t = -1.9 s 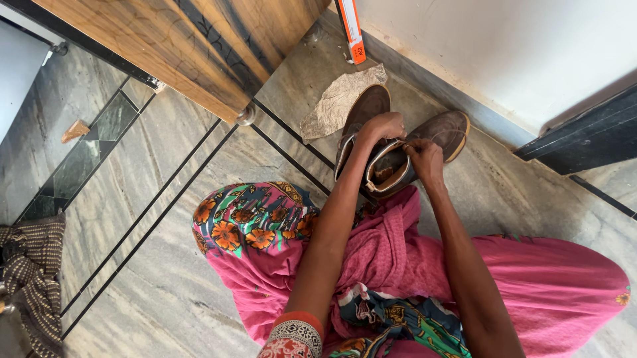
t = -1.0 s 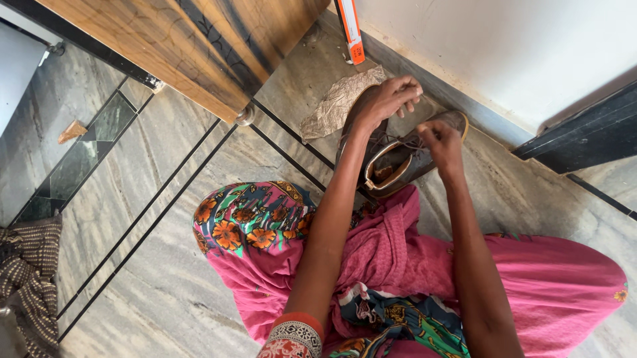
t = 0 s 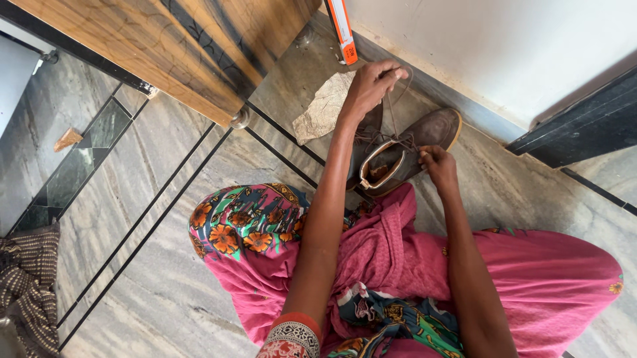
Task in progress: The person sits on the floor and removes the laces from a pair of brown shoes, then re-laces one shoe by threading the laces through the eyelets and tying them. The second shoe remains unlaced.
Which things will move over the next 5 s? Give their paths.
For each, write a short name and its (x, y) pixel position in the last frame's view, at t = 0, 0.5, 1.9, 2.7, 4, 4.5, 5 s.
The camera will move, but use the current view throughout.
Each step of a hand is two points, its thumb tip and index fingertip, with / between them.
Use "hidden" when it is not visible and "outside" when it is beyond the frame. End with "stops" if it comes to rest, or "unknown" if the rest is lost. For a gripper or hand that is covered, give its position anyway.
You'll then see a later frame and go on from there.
brown shoelace: (400, 133) (397, 125) (414, 146) (419, 117) (405, 137) (407, 137) (421, 148)
left hand: (402, 72)/(404, 76) (401, 78)/(399, 83) (405, 128)/(395, 129) (429, 79)/(429, 88) (340, 31)/(339, 13) (417, 86)/(416, 87) (414, 133)/(415, 132)
right hand: (424, 151)/(422, 149) (400, 135)/(399, 134) (415, 165)/(418, 155) (450, 129)/(443, 134) (426, 139)/(454, 129) (412, 167)/(416, 156) (417, 171)/(414, 158)

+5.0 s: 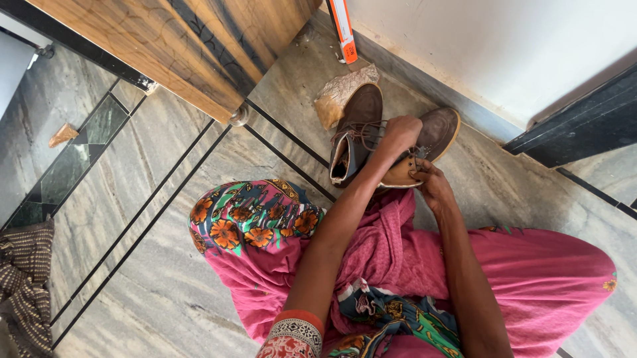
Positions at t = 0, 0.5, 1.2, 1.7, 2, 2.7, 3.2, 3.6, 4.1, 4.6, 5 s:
left hand: (411, 134)/(412, 133) (408, 146)/(410, 141) (410, 155)/(411, 152) (410, 155)/(410, 149) (409, 153)/(409, 146) (413, 134)/(413, 136) (413, 137)/(413, 137) (413, 138)/(413, 138) (408, 144)/(411, 140) (416, 127)/(421, 115) (439, 124)/(446, 109)
right hand: (414, 173)/(411, 160) (414, 172)/(412, 160) (414, 173)/(413, 159) (415, 171)/(413, 158) (415, 171)/(414, 156) (416, 171)/(413, 156) (415, 171)/(414, 156) (419, 167)/(414, 157) (418, 161)/(416, 161) (498, 155)/(493, 157) (423, 176)/(424, 177)

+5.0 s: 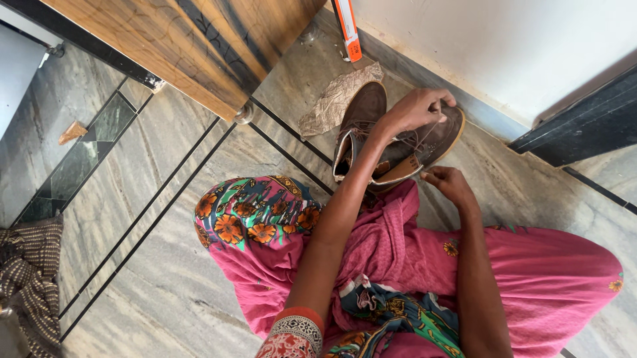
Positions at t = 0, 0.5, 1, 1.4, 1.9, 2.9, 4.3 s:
brown shoelace: (418, 145) (421, 152) (413, 147) (419, 146) (412, 144) (417, 152) (404, 145)
left hand: (443, 120)/(450, 105) (420, 121)/(422, 111) (388, 124)/(386, 125) (402, 122)/(400, 124) (398, 107)/(393, 114) (407, 99)/(397, 95) (391, 145)/(396, 138)
right hand: (426, 172)/(427, 174) (495, 150)/(484, 159) (421, 179)/(431, 178) (460, 157)/(452, 160) (450, 156)/(449, 170) (473, 152)/(472, 152) (407, 150)/(410, 147)

